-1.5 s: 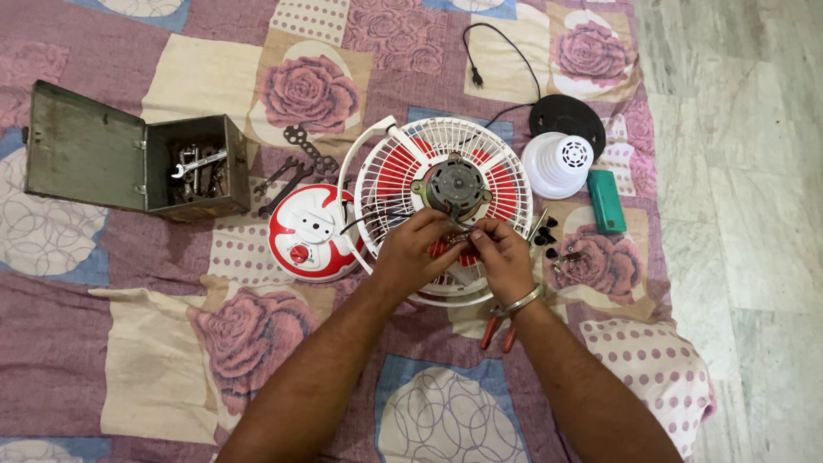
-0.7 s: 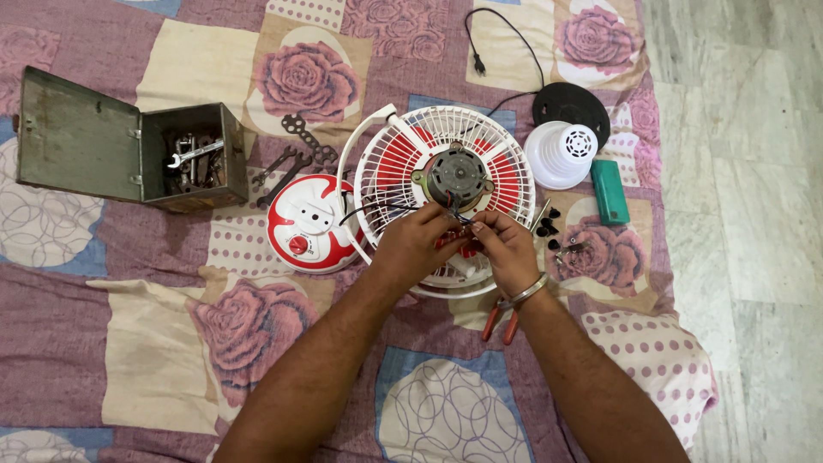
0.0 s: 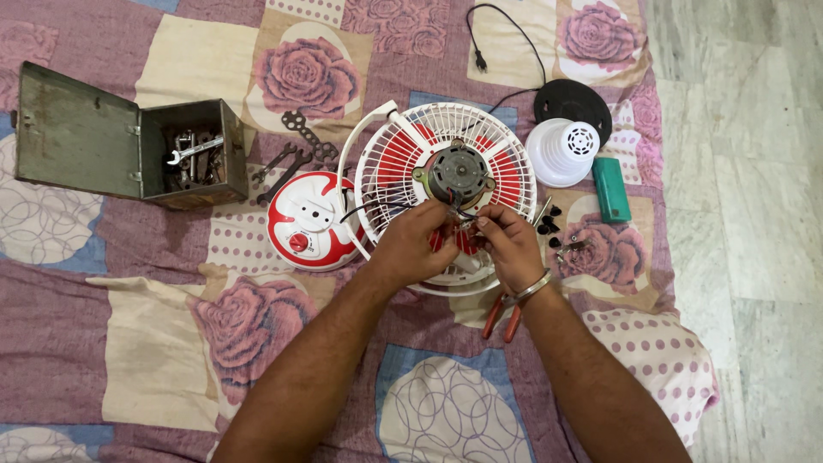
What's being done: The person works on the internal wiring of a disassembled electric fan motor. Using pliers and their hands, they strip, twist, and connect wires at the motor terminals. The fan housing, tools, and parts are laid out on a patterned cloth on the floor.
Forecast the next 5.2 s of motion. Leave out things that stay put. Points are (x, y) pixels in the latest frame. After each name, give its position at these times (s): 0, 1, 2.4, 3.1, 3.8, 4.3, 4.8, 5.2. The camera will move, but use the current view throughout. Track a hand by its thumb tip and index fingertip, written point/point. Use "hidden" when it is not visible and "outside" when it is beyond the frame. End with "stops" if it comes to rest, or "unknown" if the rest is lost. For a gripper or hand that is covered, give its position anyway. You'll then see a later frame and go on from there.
left hand: (451, 245)/(446, 226) (462, 231)/(464, 221) stops

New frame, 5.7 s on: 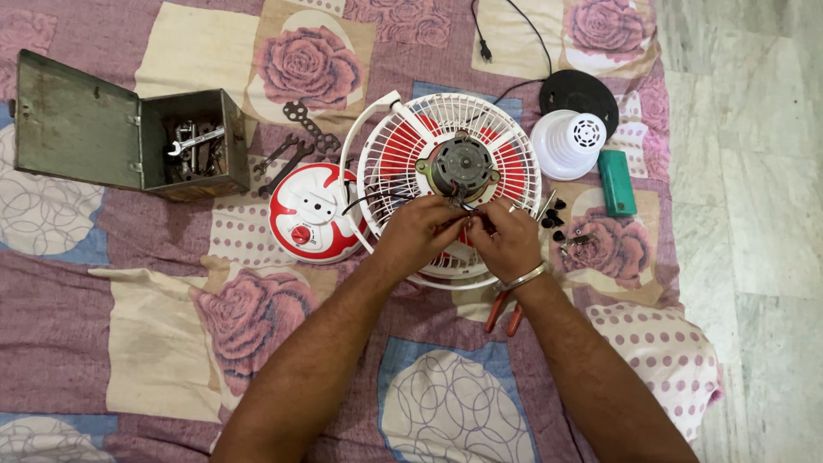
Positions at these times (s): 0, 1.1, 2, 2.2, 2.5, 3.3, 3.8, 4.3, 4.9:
left hand: (462, 226)/(465, 213) (463, 224)/(464, 212) (465, 224)/(464, 213) (465, 225)/(466, 212) (465, 225)/(466, 211) (466, 224)/(467, 211) (466, 232)/(466, 215) (445, 227)/(461, 211) (465, 225)/(467, 213)
right hand: (474, 217)/(479, 214) (475, 222)/(478, 214) (495, 215)/(486, 206) (480, 229)/(482, 208) (477, 222)/(477, 211) (497, 216)/(489, 218) (488, 218)/(486, 204) stops

